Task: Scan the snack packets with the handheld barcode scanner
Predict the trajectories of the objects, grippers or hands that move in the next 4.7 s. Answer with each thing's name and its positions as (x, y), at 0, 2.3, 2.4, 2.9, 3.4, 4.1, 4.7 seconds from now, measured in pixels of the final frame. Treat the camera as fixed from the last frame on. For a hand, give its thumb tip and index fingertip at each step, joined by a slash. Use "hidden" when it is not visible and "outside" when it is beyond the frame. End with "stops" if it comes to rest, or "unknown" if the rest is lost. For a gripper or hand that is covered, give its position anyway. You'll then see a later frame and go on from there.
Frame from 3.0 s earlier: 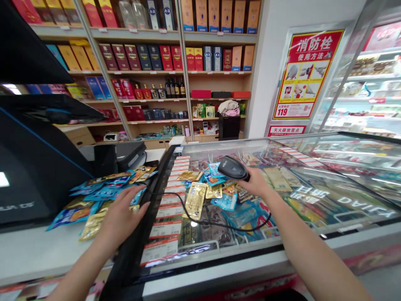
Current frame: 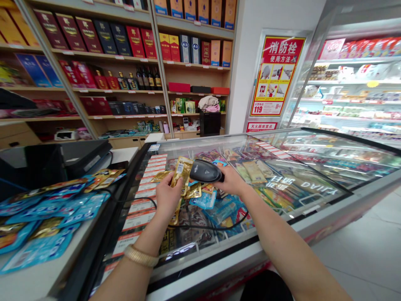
black handheld barcode scanner: (206, 171) (210, 165) (210, 165) (209, 166) (198, 177) (196, 180) (218, 157)
gold snack packet: (182, 175) (207, 205) stops
blue snack packet: (41, 249) hidden (130, 185) (161, 177) (160, 177) (165, 178) (191, 182)
right hand: (213, 183)/(208, 178) (215, 177)/(213, 172) (214, 177)/(213, 172) (214, 178)/(212, 174) (206, 190)/(203, 185) (204, 192)/(201, 187) (218, 169)/(218, 163)

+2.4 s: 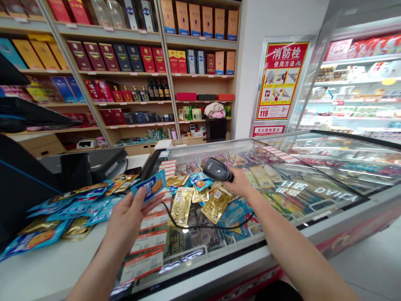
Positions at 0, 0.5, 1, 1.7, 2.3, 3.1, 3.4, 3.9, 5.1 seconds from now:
black handheld barcode scanner: (217, 170) (216, 170) (206, 181) (204, 184) (224, 162) (219, 168) (219, 169) (218, 170) (205, 183)
blue snack packet: (149, 187) (173, 181) (173, 181) (177, 182) (200, 186) (211, 197) stops
gold snack packet: hidden hidden hidden hidden hidden hidden hidden (98, 172) (176, 183)
left hand: (145, 187)/(152, 187) (174, 186)/(171, 177) (179, 184)/(177, 184) (183, 185)/(181, 185) (197, 192)/(192, 181) (97, 187)/(94, 179) (79, 198)/(87, 193) (96, 180)/(97, 175) (175, 193)/(173, 191)
right hand: (221, 181)/(220, 176) (221, 182)/(219, 178) (214, 194)/(211, 189) (212, 196)/(209, 191) (225, 173)/(225, 168) (223, 179)/(221, 174) (223, 180)/(221, 174) (220, 181)/(220, 176) (213, 194)/(211, 188)

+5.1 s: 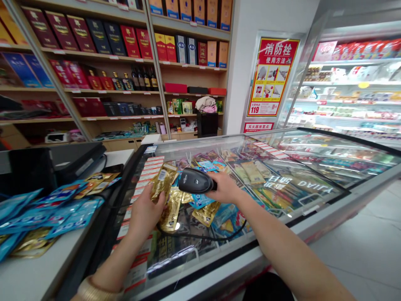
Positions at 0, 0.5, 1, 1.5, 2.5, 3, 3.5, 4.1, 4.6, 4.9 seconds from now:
black handheld barcode scanner: (196, 181) (196, 180) (196, 180) (216, 160) (216, 162) (213, 166) (212, 165) (209, 165) (199, 182) (199, 184)
gold snack packet: (163, 182) (163, 182) (163, 181) (160, 181) (189, 177) stops
left hand: (162, 193)/(159, 191) (163, 193)/(160, 190) (162, 193)/(159, 190) (161, 188)/(164, 178) (55, 195)/(46, 189) unknown
right hand: (204, 193)/(202, 187) (205, 192)/(202, 187) (205, 192)/(201, 186) (218, 172)/(217, 166) (219, 173)/(220, 170) (216, 177)/(215, 172) (216, 177)/(214, 171) (211, 178)/(211, 171) (207, 195)/(200, 188) (205, 196)/(198, 189)

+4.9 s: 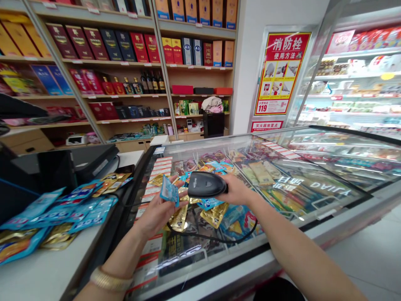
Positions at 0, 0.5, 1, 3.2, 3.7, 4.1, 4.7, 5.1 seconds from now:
black handheld barcode scanner: (207, 185) (205, 188) (219, 165) (222, 164) (218, 169) (205, 181) (203, 184) (212, 174)
blue snack packet: (169, 191) (171, 191) (171, 182) (196, 176) (196, 176) hidden hidden hidden
blue snack packet: hidden hidden hidden (27, 198) (151, 178) (166, 181) stops
left hand: (178, 200)/(176, 174) (180, 200)/(177, 175) (181, 192)/(173, 173) (37, 198)/(15, 205) (160, 181)/(159, 180) (174, 186)/(173, 184) (174, 186)/(173, 184) (173, 186)/(169, 182)
right hand: (213, 197)/(206, 190) (213, 201)/(208, 196) (222, 179)/(218, 173) (224, 175)/(223, 172) (220, 182)/(217, 177) (210, 195)/(205, 190) (208, 197)/(203, 192) (214, 186)/(210, 181)

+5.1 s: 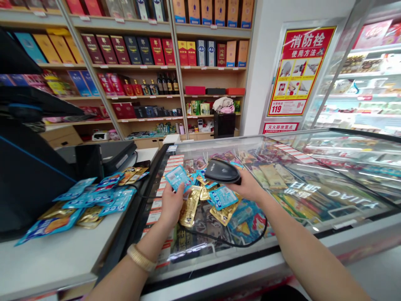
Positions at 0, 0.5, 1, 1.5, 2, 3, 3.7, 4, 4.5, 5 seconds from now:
black handheld barcode scanner: (222, 172) (241, 156) (238, 159) (234, 161) (233, 161) (217, 181) (212, 188) (214, 183) (236, 159) (236, 160)
blue snack packet: (177, 178) (201, 169) stops
blue snack packet: (75, 189) (75, 189) (77, 187) (79, 185) (114, 184) (179, 182) (182, 185) (182, 184) (205, 172) (197, 211)
left hand: (185, 182)/(181, 178) (204, 172)/(199, 166) (107, 176)/(103, 172) (86, 192)/(68, 200) unknown
right hand: (224, 185)/(220, 179) (238, 167)/(239, 165) (236, 169)/(236, 166) (234, 172)/(234, 169) (233, 173)/(232, 169) (223, 194)/(217, 188) (222, 200)/(218, 196) (223, 195)/(217, 189) (234, 171)/(235, 166) (236, 171)/(236, 167)

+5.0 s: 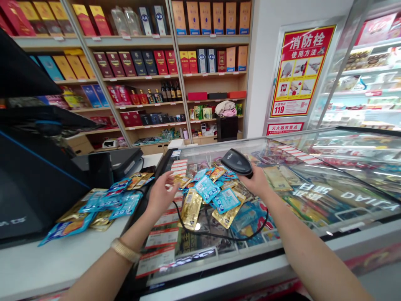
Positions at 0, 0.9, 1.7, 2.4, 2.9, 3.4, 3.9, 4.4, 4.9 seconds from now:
black handheld barcode scanner: (237, 163) (231, 167) (220, 182) (216, 184) (219, 182) (227, 174) (226, 173) (226, 173) (221, 180)
blue snack packet: hidden (104, 180) (183, 182) (185, 184) (186, 184) (185, 198) stops
blue snack packet: hidden hidden (120, 187) (120, 187) (120, 187) (120, 187) (123, 185) (125, 171) (181, 179)
left hand: (180, 182)/(174, 174) (112, 177)/(112, 184) (183, 181)/(181, 183) (184, 184)/(183, 184) (185, 184)/(183, 185) (179, 189)/(177, 178) (129, 193)/(120, 194) (121, 173)/(121, 181) (181, 183)/(178, 181)
right hand: (237, 175)/(237, 171) (234, 179)/(233, 175) (227, 192)/(223, 186) (227, 195)/(223, 190) (227, 193)/(223, 187) (233, 185)/(230, 180) (232, 185)/(229, 178) (230, 184)/(229, 179) (228, 191)/(225, 186)

